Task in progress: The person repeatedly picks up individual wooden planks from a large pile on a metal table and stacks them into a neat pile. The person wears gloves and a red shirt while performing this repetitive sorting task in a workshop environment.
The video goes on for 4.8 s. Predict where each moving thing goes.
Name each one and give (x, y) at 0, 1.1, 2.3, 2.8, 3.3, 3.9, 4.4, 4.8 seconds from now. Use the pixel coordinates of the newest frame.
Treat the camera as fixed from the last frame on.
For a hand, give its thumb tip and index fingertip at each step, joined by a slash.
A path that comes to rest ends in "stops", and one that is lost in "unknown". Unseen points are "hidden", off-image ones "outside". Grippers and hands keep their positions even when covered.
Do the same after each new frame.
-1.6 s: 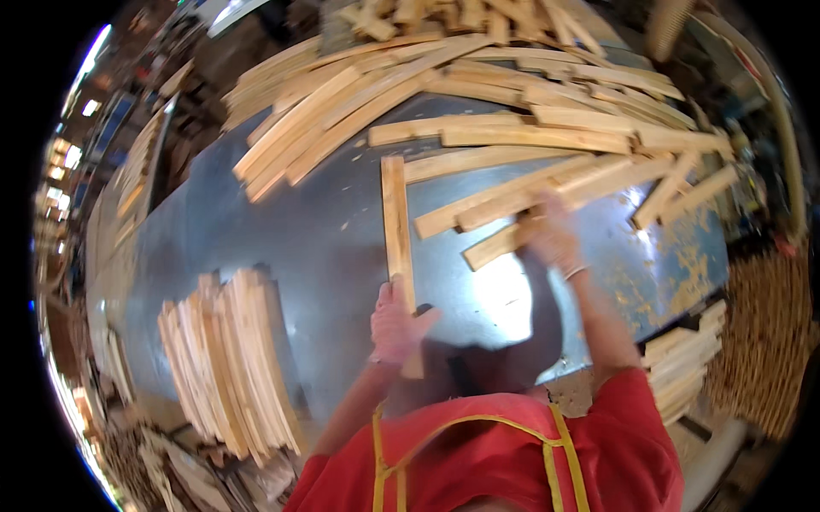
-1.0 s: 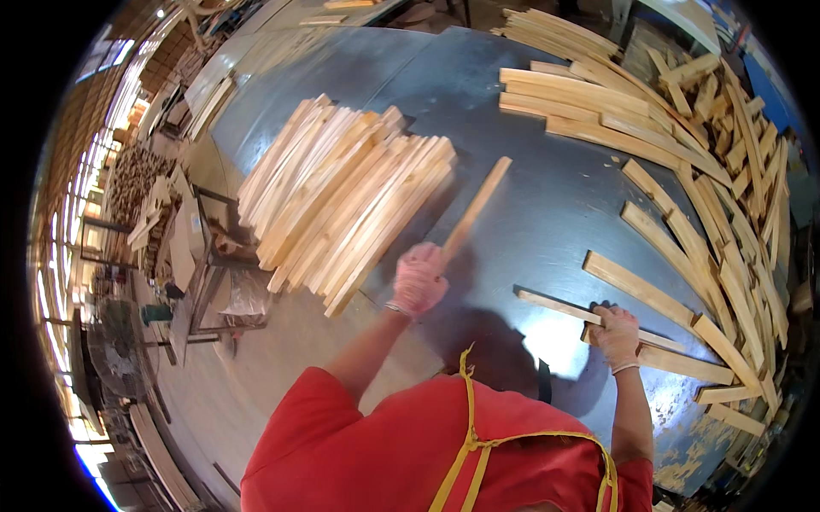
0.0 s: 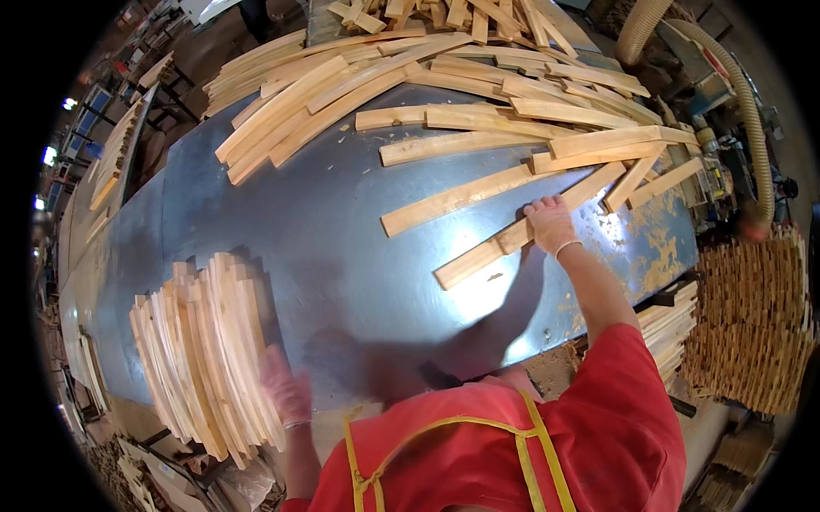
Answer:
wooden plank: (532, 227) (298, 290) hidden hidden hidden hidden hidden hidden
wooden plank: (500, 248) (357, 295) hidden hidden hidden hidden hidden hidden
wooden plank: (461, 198) (461, 198) (442, 274) (361, 309) (288, 348) hidden hidden hidden
wooden plank: (500, 124) (500, 124) (500, 124) (431, 200) (461, 287) (640, 378) (601, 402) hidden
wooden plank: (600, 155) (600, 155) (600, 155) (600, 155) (600, 155) (514, 285) (446, 278) (312, 324)
left hand: (307, 371)/(274, 348) (319, 332)/(317, 318) (415, 323)/(394, 283) (386, 365)/(379, 345) (306, 393)/(284, 378) (458, 306)/(436, 265) (417, 291)/(396, 262) (316, 359)/(295, 338)
right hand: (532, 229)/(523, 213) (345, 284)/(353, 283) (461, 183)/(451, 167) (421, 182)/(414, 177) (471, 330)/(463, 301) (643, 373)/(649, 379) (615, 391)/(615, 394) (663, 345)/(668, 345)

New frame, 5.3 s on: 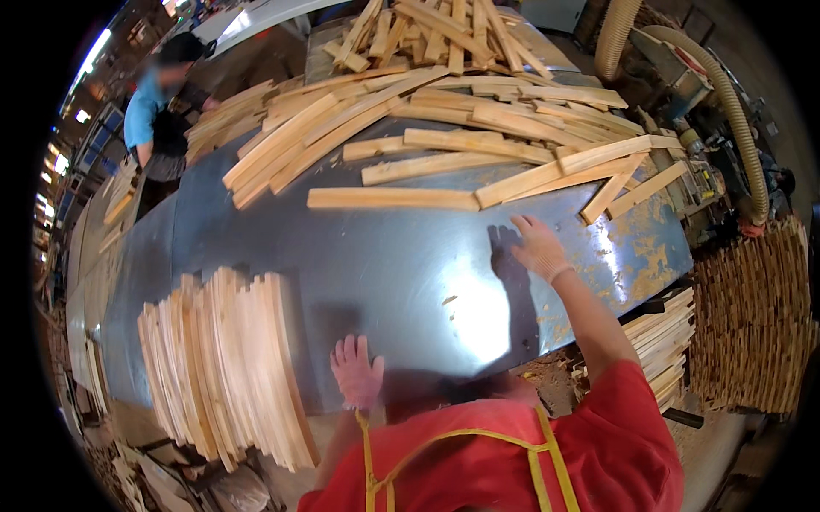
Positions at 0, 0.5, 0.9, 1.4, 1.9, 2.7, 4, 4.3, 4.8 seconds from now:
wooden plank: (393, 198) (393, 198) (359, 199) (362, 302) (322, 343) hidden hidden hidden hidden
wooden plank: (551, 174) (514, 247) (451, 342) (342, 296) (307, 344) hidden hidden hidden hidden
wooden plank: (618, 151) (618, 151) (618, 151) (618, 151) (618, 151) (418, 274) hidden hidden hidden
wooden plank: hidden hidden hidden hidden (590, 151) (568, 162) (500, 210) (486, 230) (364, 303)
wooden plank: hidden hidden hidden hidden (554, 176) (554, 176) (495, 223) (502, 247) (384, 298)
knotty wooden plank: hidden hidden hidden hidden hidden hidden (508, 197) (509, 201) (465, 228)
left hand: (376, 362)/(360, 337) (390, 353)/(362, 328) (452, 349)/(448, 322) (342, 341)/(331, 327) (326, 365)/(299, 351) (422, 324)/(394, 293) (445, 273)/(437, 226) (429, 294)/(422, 256) (393, 376)/(398, 368)
right hand: (518, 245)/(518, 218) (509, 251)/(486, 231) (405, 236)/(400, 212) (384, 358)/(373, 334) (376, 363)/(370, 356) (551, 170)/(542, 152) (541, 221)/(542, 205) (563, 191)/(556, 175) (468, 214)/(454, 217)

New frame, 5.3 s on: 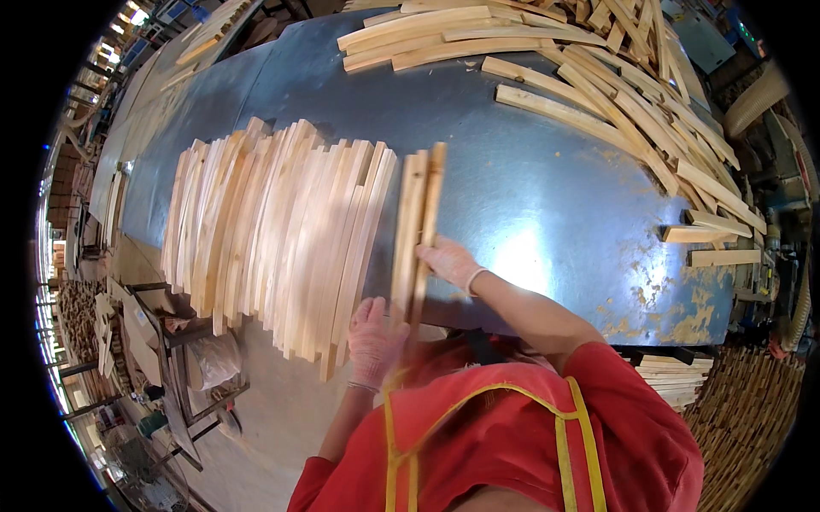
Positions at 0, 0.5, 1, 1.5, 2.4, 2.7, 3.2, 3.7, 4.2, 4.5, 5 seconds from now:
knotty wooden plank: (427, 233) (383, 244) (383, 244) (383, 244) hidden hidden hidden hidden hidden hidden hidden
wooden plank: (570, 119) (570, 119) (542, 123) (477, 142) (376, 228) hidden hidden hidden hidden hidden hidden
wooden plank: (624, 125) (624, 125) (602, 155) (494, 202) (397, 226) hidden hidden hidden hidden hidden hidden
wooden plank: (548, 83) (548, 83) (548, 83) (542, 94) (399, 252) hidden hidden hidden hidden hidden hidden
wooden plank: hidden (724, 185) (724, 185) (724, 185) (724, 185) (621, 200) (574, 223) (504, 233) (407, 246) hidden hidden
wooden plank: hidden (703, 229) (703, 229) (703, 229) (703, 229) (703, 229) (696, 242) (506, 239) (434, 253) (437, 238) hidden
wooden plank: hidden hidden hidden hidden hidden (706, 191) (706, 191) (706, 191) (706, 191) (688, 195) (580, 238)
wooden plank: hidden hidden hidden hidden hidden hidden (714, 191) (714, 191) (714, 191) (714, 191) (667, 171)
left hand: (409, 327)/(387, 298) (465, 284)/(452, 252) (472, 271)/(455, 241) (501, 223)/(489, 213) (409, 286)/(388, 253) (481, 279)/(473, 236) (507, 276)/(504, 243) (492, 304)/(487, 272) (484, 309)/(476, 265) (517, 297)/(515, 255) (528, 272)/(530, 232)
right hand: (418, 251)/(427, 249) (590, 156)/(595, 150) (594, 184)/(605, 157) (582, 131)/(587, 117) (530, 234)/(520, 209) (584, 222)/(584, 212) (675, 236)/(682, 242) (492, 300)/(490, 269) (462, 241)/(461, 232) (642, 196)/(648, 186) (665, 178)/(662, 157)

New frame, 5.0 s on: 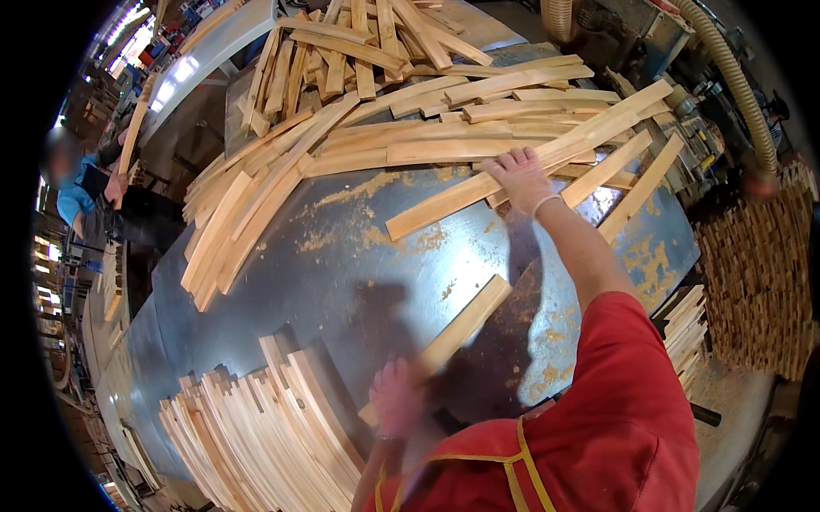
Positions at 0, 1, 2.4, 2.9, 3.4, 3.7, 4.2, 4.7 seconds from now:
wooden plank: (438, 348) (355, 418) hidden hidden hidden hidden hidden hidden
wooden plank: (500, 178) (358, 419) hidden hidden hidden hidden hidden hidden
bundle of wooden planks: hidden (336, 437) (247, 381) (338, 405) (337, 418) (334, 424) (338, 418) (322, 432)
wooden plank: hidden hidden hidden hidden (343, 446) (330, 473) (259, 458) (263, 479)
left hand: (425, 392)/(402, 361) outside (262, 452)/(233, 436) (310, 462)/(300, 446) (367, 493)/(382, 482) (345, 496)/(339, 476) (298, 496)/(285, 491) (353, 457)/(336, 458)
right hand: (503, 187)/(485, 168) (362, 411)/(364, 381) (288, 415)/(276, 372) (398, 414)/(381, 388) (397, 431)/(380, 397) (406, 425)/(383, 398) (309, 388)/(294, 364) (294, 414)/(284, 393)

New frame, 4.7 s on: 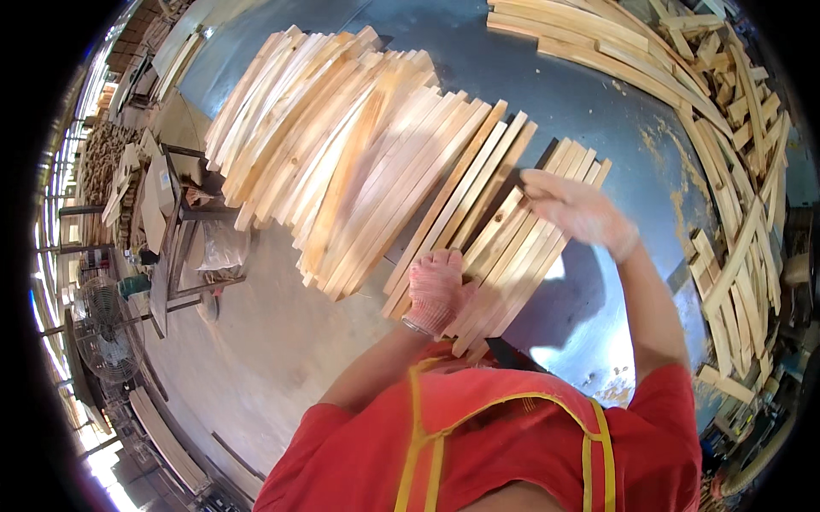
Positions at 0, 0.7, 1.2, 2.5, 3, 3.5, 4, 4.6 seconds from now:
bundle of wooden planks: (500, 230) (500, 216) (485, 220) (489, 197) (435, 156) (368, 137) stops
knotty wooden plank: (480, 250) (365, 139) (344, 149) hidden hidden hidden hidden hidden
wooden plank: hidden hidden hidden hidden hidden (692, 190) (658, 178) (516, 179)
left hand: (474, 276)/(457, 258) (386, 158)/(368, 129) (391, 161)/(380, 126) (361, 179)/(337, 143) (322, 149)/(303, 118) (424, 189)/(425, 143) (537, 268)/(553, 226) (449, 224)/(458, 205)
right hand: (545, 199)/(538, 170) (513, 266)/(546, 241) (504, 91)/(511, 75) (484, 248)/(521, 217) (419, 200)/(433, 197) (486, 167)/(497, 150) (656, 211)/(664, 194) (630, 262)/(648, 244)

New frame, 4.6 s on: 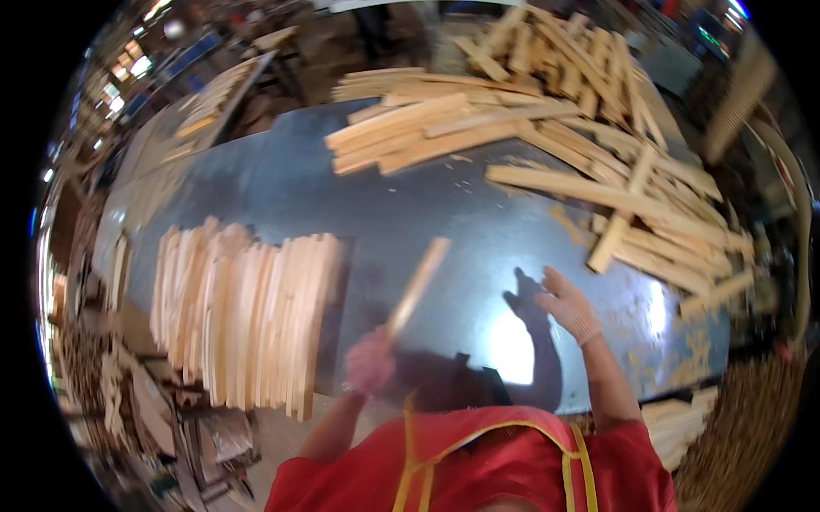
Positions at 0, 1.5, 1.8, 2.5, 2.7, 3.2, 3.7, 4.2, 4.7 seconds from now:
wooden plank: (407, 301) (304, 342) hidden hidden hidden hidden hidden hidden hidden
wooden plank: hidden (547, 310) (547, 310) (520, 285) (475, 311) (340, 336) (345, 349) hidden hidden
long wooden plank: hidden hidden hidden (527, 182) (527, 182) (433, 248) (320, 340) (322, 316) (320, 329)
wooden plank: hidden hidden hidden hidden hidden hidden (454, 283) (454, 283) (508, 245)
left hand: (384, 358)/(383, 340) (328, 336)/(328, 334) (232, 328)/(218, 316) (458, 339)/(456, 303) (466, 344)/(460, 307) (341, 356)/(331, 340) (267, 393)/(274, 392) (260, 402)/(244, 388) (427, 344)/(415, 310)
right hand: (536, 298)/(546, 270) (420, 327)/(391, 295) (453, 321)/(456, 285) (485, 331)/(497, 304) (523, 218)/(519, 187) (501, 264)/(505, 258) (361, 358)/(373, 339) (318, 347)/(339, 322) (484, 315)/(494, 300)

